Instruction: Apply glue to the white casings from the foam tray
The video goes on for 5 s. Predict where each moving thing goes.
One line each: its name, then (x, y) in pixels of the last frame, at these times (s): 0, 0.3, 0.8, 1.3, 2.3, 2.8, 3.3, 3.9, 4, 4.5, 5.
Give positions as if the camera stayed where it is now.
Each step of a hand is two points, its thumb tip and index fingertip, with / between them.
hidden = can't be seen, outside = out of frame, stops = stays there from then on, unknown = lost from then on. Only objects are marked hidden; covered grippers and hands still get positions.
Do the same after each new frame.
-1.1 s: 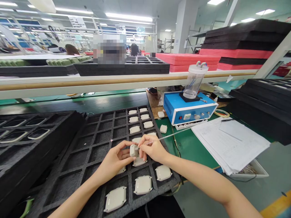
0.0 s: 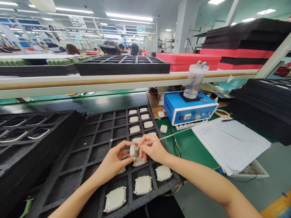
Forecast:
white watch casing: (134, 151) (134, 151) (134, 151) (134, 151) (134, 151) (134, 151) (123, 143) (120, 147) (121, 149) (118, 148) (118, 148)
left hand: (137, 158)/(136, 147) (137, 158)/(136, 146) (137, 158)/(135, 146) (136, 159)/(135, 146) (136, 159)/(136, 146) (136, 159)/(136, 146) (119, 144)/(125, 139) (119, 146)/(122, 145) (116, 147)/(120, 146) outside outside/(64, 207)

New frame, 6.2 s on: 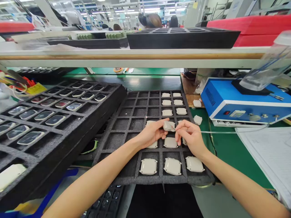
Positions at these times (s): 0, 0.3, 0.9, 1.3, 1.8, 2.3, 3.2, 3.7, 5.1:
left hand: (165, 121)/(172, 120) (169, 125)/(177, 123) (171, 127)/(177, 123) (171, 127)/(177, 124) (171, 127)/(177, 124) (172, 127)/(177, 124) (171, 127)/(177, 124) (172, 128)/(177, 125) (173, 128)/(180, 126)

